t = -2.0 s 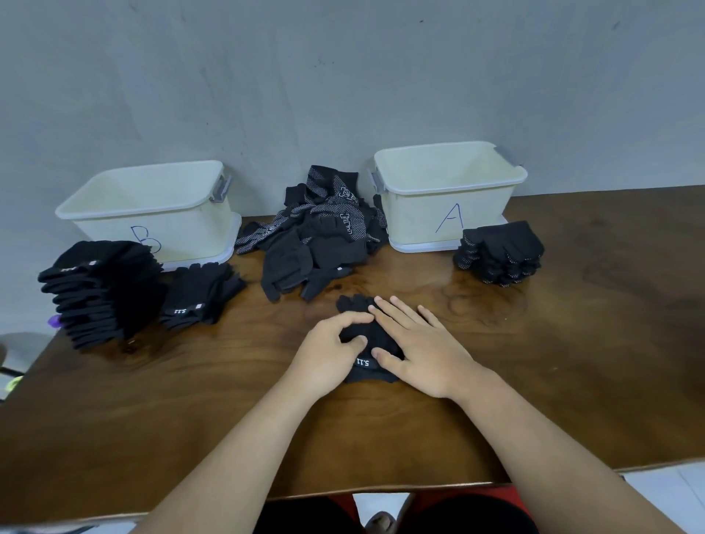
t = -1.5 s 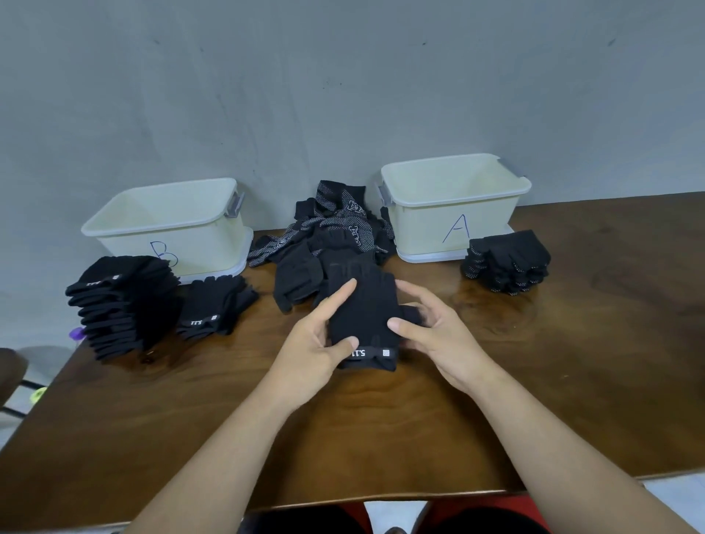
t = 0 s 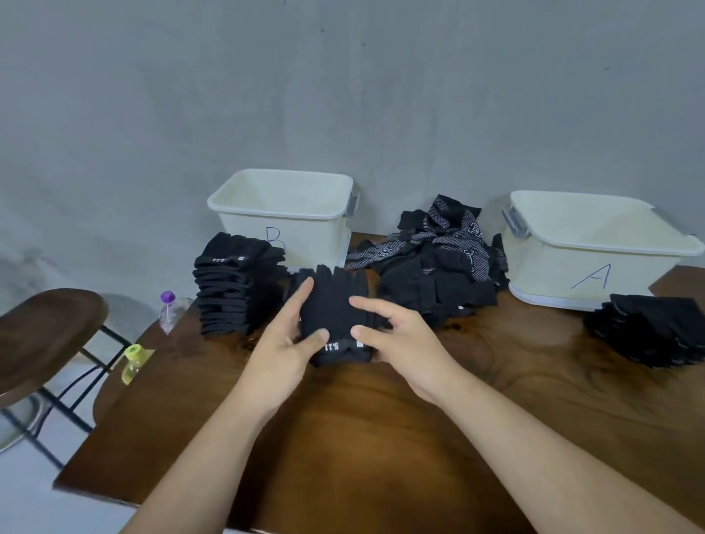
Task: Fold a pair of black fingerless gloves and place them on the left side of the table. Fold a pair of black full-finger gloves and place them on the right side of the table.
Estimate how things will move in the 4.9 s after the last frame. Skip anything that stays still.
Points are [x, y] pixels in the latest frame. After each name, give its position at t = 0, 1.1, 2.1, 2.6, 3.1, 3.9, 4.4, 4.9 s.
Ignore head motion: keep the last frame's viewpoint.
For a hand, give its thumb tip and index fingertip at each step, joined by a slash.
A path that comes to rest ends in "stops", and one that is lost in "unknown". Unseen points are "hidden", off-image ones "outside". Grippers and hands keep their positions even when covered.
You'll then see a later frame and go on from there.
pair of black fingerless gloves: [336, 314] [312, 295] [315, 289] stops
black dotted full-finger glove: hidden hidden hidden hidden [439, 336] [436, 393] [444, 399] [438, 400]
black dotted full-finger glove: hidden hidden hidden hidden hidden hidden [450, 290] [490, 281]
left hand: [324, 334]/[312, 283] [289, 307]/[294, 297] [406, 294]/[407, 275] [406, 282]/[406, 273] [435, 354]/[444, 337] [458, 407]/[447, 356] [457, 342]/[450, 323] [433, 318]/[434, 306]
right hand: [352, 328]/[349, 296] [313, 301]/[316, 280] [449, 339]/[440, 318] [452, 339]/[441, 319] [479, 345]/[472, 326] [473, 355]/[463, 345] [482, 308]/[475, 280] [512, 251]/[518, 248]

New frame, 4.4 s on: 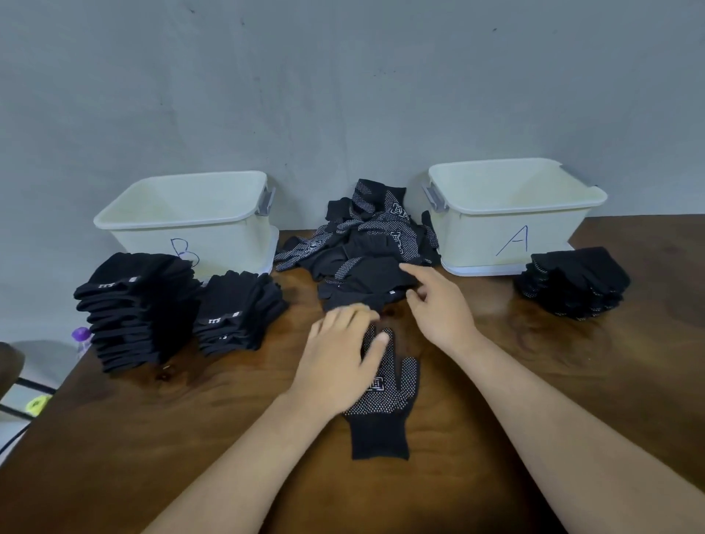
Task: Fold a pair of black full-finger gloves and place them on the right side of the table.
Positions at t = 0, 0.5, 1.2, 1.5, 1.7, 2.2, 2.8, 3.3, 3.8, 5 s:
black dotted full-finger glove: [377, 275] [411, 260] [418, 266] [409, 266] [396, 276] [361, 290] [376, 263] [368, 274] [365, 345] hidden
left hand: [383, 330]/[378, 310] [364, 307]/[366, 295] [338, 278]/[338, 266] [356, 277]/[360, 260] [388, 283]/[371, 254] [343, 264]/[351, 271] [312, 276]/[325, 298] [316, 289]/[293, 319] [309, 292]/[307, 318] unknown
right hand: [411, 289]/[400, 261] [427, 226]/[432, 222] [416, 228]/[425, 237] [414, 230]/[408, 236] [393, 244]/[386, 243] [360, 270]/[354, 253] [389, 232]/[380, 223] [378, 245]/[369, 237] [387, 348]/[380, 340] unknown

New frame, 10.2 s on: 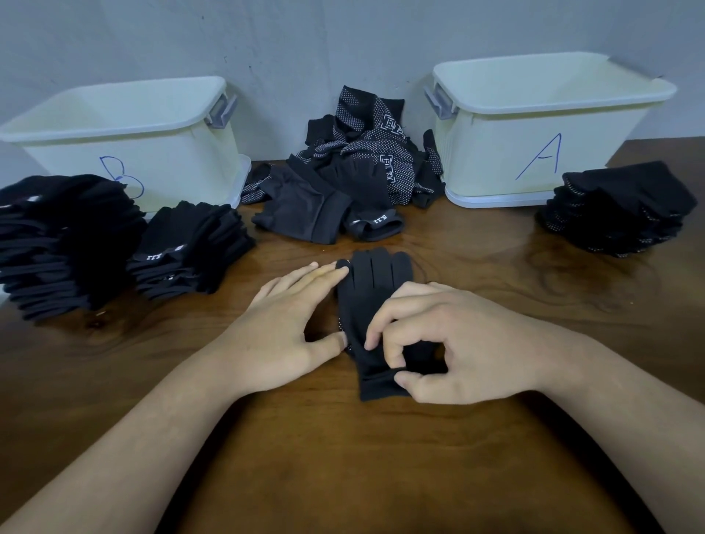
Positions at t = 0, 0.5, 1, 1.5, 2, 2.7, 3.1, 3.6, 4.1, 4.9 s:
black dotted full-finger glove: [370, 328] [370, 328] [370, 328] [370, 328] [370, 328] [402, 330] [401, 329] [402, 326] [394, 289] [385, 290]
black dotted full-finger glove: [369, 323] [377, 322] [377, 322] [385, 323] [397, 323] [394, 321] [395, 321] [394, 320] [390, 291] [385, 291]
left hand: [349, 331]/[349, 258] [347, 336]/[361, 327] [345, 335]/[355, 343] [409, 354]/[381, 271] [406, 339]/[398, 280] [390, 396]/[384, 376] [389, 394]/[384, 379] [383, 374]/[375, 370] [384, 348]/[374, 297] [371, 305]/[355, 256]
right hand: [395, 378]/[409, 375] [398, 347]/[416, 355] [393, 331]/[382, 356] [392, 321]/[379, 265] [435, 257]/[418, 243] [436, 287]/[424, 276] [439, 286]/[444, 289] [440, 320]/[400, 316] [402, 312]/[400, 316] [392, 297]/[413, 293]

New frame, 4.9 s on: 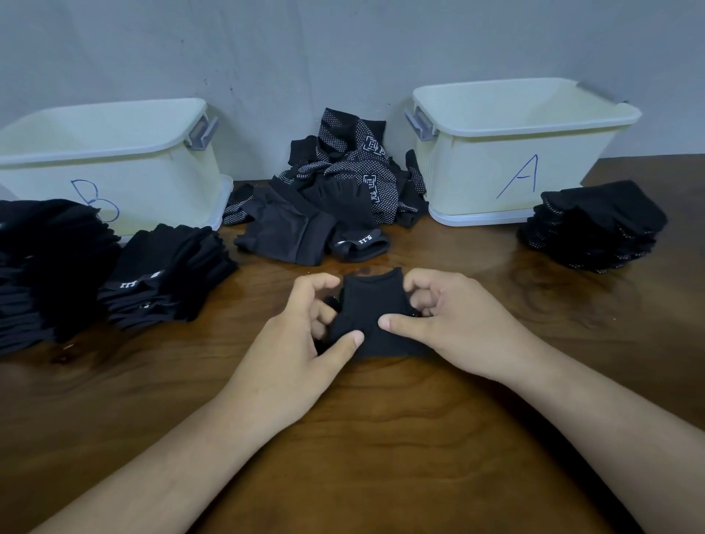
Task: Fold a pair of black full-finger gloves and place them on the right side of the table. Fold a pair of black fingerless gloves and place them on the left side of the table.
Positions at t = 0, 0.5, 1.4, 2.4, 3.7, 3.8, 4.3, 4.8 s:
black dotted full-finger glove: [372, 319] [368, 324] [375, 312] [375, 290] [616, 191] [609, 194] [596, 198] [600, 198]
black dotted full-finger glove: [372, 315] [368, 320] [374, 309] [373, 287] [612, 188] [605, 191] [594, 195] [600, 194]
left hand: [358, 331]/[340, 280] [351, 325]/[358, 297] [359, 320]/[365, 311] [349, 312]/[358, 261] [597, 167]/[608, 158] [597, 170]/[602, 162] [569, 187]/[573, 176] [401, 246]/[406, 242]
right hand: [380, 321]/[401, 316] [385, 319]/[372, 311] [386, 321]/[380, 312] [408, 274]/[392, 267] [650, 174]/[648, 151] [647, 177]/[643, 155] [637, 185]/[627, 176] [485, 241]/[474, 233]

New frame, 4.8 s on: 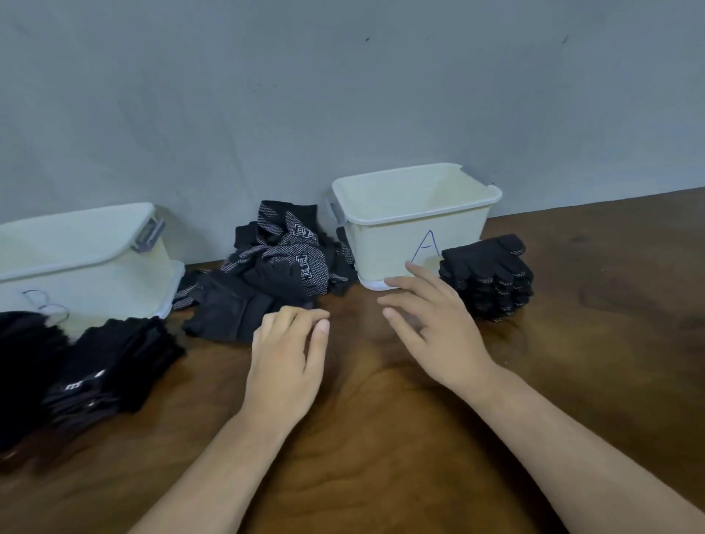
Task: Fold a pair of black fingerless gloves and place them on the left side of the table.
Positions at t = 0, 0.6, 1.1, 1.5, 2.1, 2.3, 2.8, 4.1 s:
black fingerless glove: [281, 288] [281, 288] [300, 312] [318, 301] [319, 343] [319, 346] [308, 358] [307, 375]
left hand: [319, 323]/[327, 316] [263, 340]/[263, 316] [259, 341]/[251, 315] [261, 328]/[254, 300] [297, 352]/[308, 340] [297, 352]/[311, 343] [285, 345]/[285, 332] [318, 391]/[315, 338]
right hand: [389, 309]/[381, 303] [301, 328]/[297, 299] [302, 345]/[329, 332] [336, 299]/[328, 307] [333, 328]/[341, 307] [324, 350]/[312, 328] [316, 354]/[307, 344] [330, 336]/[325, 324]

